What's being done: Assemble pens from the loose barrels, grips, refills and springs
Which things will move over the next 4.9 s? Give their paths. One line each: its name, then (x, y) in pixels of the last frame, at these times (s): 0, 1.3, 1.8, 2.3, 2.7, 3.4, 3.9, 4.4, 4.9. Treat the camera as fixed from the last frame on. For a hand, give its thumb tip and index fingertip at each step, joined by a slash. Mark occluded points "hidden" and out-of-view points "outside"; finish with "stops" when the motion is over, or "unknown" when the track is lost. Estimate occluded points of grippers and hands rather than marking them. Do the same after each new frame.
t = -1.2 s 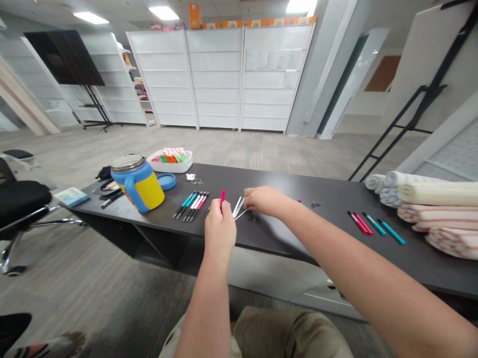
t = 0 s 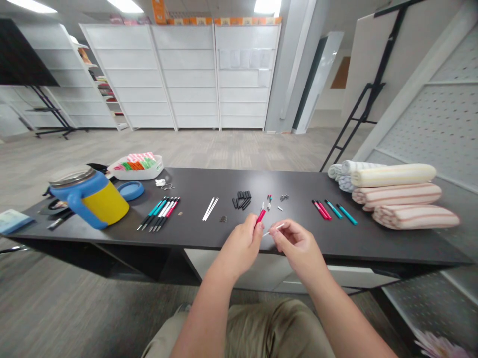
pink pen barrel: (260, 218) (240, 210) (244, 214) (246, 216) stops
white pen refill: (274, 229) (267, 208) (264, 212) (258, 216) (263, 215) (277, 208) (276, 209) (261, 211) (262, 212)
left hand: (262, 224)/(261, 233) (237, 215)/(240, 221) (242, 218)/(244, 218) (242, 220)/(244, 217) (245, 221)/(246, 219) (251, 222)/(252, 220) (249, 221)/(250, 220) (246, 220)/(247, 218) (246, 221)/(247, 217)
right hand: (272, 229)/(273, 235) (264, 210)/(267, 210) (261, 215)/(260, 215) (259, 217)/(258, 219) (260, 219)/(253, 212) (279, 203)/(271, 209) (275, 205)/(270, 212) (264, 213)/(263, 208) (262, 213)/(261, 212)

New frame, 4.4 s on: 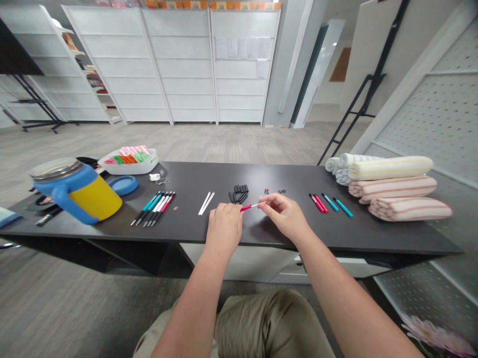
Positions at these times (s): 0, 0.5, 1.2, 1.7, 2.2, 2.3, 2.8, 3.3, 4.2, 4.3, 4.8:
pink pen barrel: (243, 209) (244, 210) (245, 212) (204, 194) (194, 198) (193, 198) (202, 202) (206, 203) stops
white pen refill: (258, 205) (258, 206) (258, 209) (199, 182) (193, 186) (192, 185) (203, 188) (209, 190) (211, 191) stops
black pen front tube: hidden hidden hidden (243, 199) (243, 201) (243, 201) (244, 208) (232, 212) (231, 212) (230, 213) (241, 203)
small metal spring: hidden hidden hidden hidden hidden hidden hidden (220, 216) (221, 214) (220, 214) (229, 203)
left hand: (242, 214)/(243, 212) (242, 215)/(243, 211) (243, 216)/(244, 213) (208, 199)/(209, 193) (197, 202)/(201, 198) (197, 202)/(201, 199) (203, 208)/(209, 205) (207, 209)/(212, 209) stops
right hand: (260, 206)/(260, 202) (259, 207)/(258, 206) (257, 211)/(255, 211) (252, 211)/(248, 205) (246, 206)/(243, 199) (247, 206)/(243, 201) (242, 211)/(243, 211) (222, 219)/(229, 209) (223, 215)/(227, 211) (223, 216)/(228, 212) (229, 204)/(230, 205)

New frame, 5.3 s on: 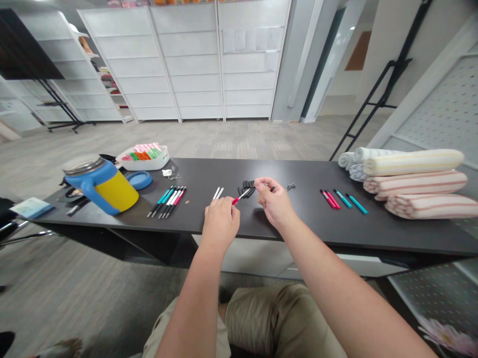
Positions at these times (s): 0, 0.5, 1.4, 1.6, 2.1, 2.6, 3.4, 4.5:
black pen front tube: hidden hidden (253, 183) (255, 180) (264, 178) (260, 182) (256, 185) (251, 190)
small metal spring: (252, 187) (249, 190) (240, 187) (240, 187) (242, 187) (244, 186) (248, 192) hidden
right hand: (258, 182)/(258, 183) (253, 186)/(254, 186) (255, 184)/(256, 182) (256, 183)/(255, 174) (263, 180)/(267, 170) (265, 180)/(267, 177) (261, 181)/(265, 180) (256, 182)/(256, 181)

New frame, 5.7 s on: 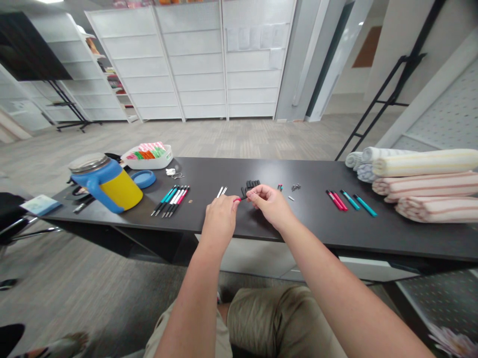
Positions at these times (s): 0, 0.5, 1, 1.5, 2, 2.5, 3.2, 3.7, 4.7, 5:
pink pen barrel: (236, 202) (236, 202) (236, 204) (234, 204) (232, 206) (234, 208) (237, 209) (232, 207) (220, 199) (222, 199)
black pen front tube: (243, 198) (242, 199) (244, 202) (240, 202) (240, 203) (241, 205) (239, 206) (238, 206) (227, 185) (229, 186)
black rubber pen grip: hidden hidden hidden hidden hidden hidden hidden (256, 183) (259, 181) (262, 168)
left hand: (237, 203)/(238, 202) (237, 204)/(239, 200) (237, 206)/(240, 204) (234, 207)/(237, 204) (233, 208)/(235, 207) (236, 210)/(236, 207) (239, 211)/(237, 211) (234, 209)/(233, 208) (228, 194)/(227, 194) (229, 194)/(229, 194)
right hand: (247, 193)/(249, 197) (244, 194)/(251, 202) (245, 194)/(255, 209) (242, 200)/(247, 208) (241, 200)/(247, 209) (240, 201)/(247, 210) (240, 201)/(248, 211) (239, 206)/(239, 208) (264, 186)/(256, 182) (258, 174)/(255, 174)

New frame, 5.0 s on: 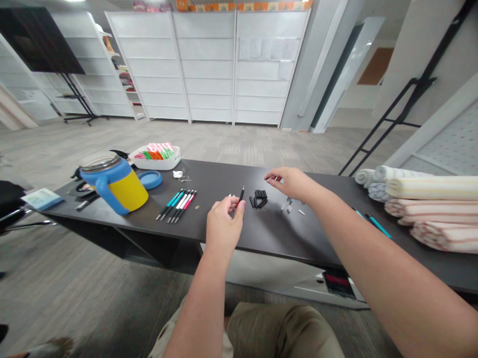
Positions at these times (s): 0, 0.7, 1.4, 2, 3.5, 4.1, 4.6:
pink pen barrel: (234, 209) (257, 213) (258, 217) (257, 219) (248, 224) stops
black pen front tube: (241, 195) (266, 209) (265, 212) hidden hidden hidden hidden
black rubber pen grip: (273, 178) (283, 203) (274, 207) (270, 211) (262, 216) (260, 219) (259, 221)
left hand: (241, 204)/(241, 204) (261, 217)/(262, 215) (263, 219)/(261, 226) (262, 221)/(263, 227) (255, 224)/(248, 237) stops
right hand: (270, 184)/(266, 184) (288, 199)/(291, 197) (280, 204)/(282, 201) (280, 206)/(277, 202) (272, 214)/(272, 207) (268, 218)/(270, 208) (268, 220)/(272, 213)

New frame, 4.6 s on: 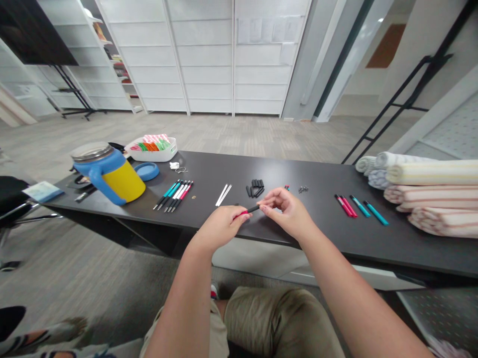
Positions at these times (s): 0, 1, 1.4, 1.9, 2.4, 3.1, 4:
pink pen barrel: (242, 214) (243, 216) (244, 216) (238, 196) (239, 197) (257, 208) (258, 210)
black rubber pen grip: (253, 209) (255, 213) (258, 211) (243, 182) (246, 184) (268, 207) (268, 210)
silver pen tip: hidden hidden (307, 190) (307, 190) (308, 189) (281, 205) (279, 210)
left hand: (249, 215)/(244, 227) (249, 217)/(244, 227) (253, 216)/(244, 227) (245, 193)/(248, 197) (245, 193)/(250, 197) (260, 210)/(263, 207) (261, 213)/(263, 210)
right hand: (261, 208)/(267, 201) (257, 216)/(267, 209) (254, 218)/(258, 209) (311, 193)/(313, 188) (310, 190)/(311, 192) (282, 205)/(280, 203) (278, 209)/(277, 217)

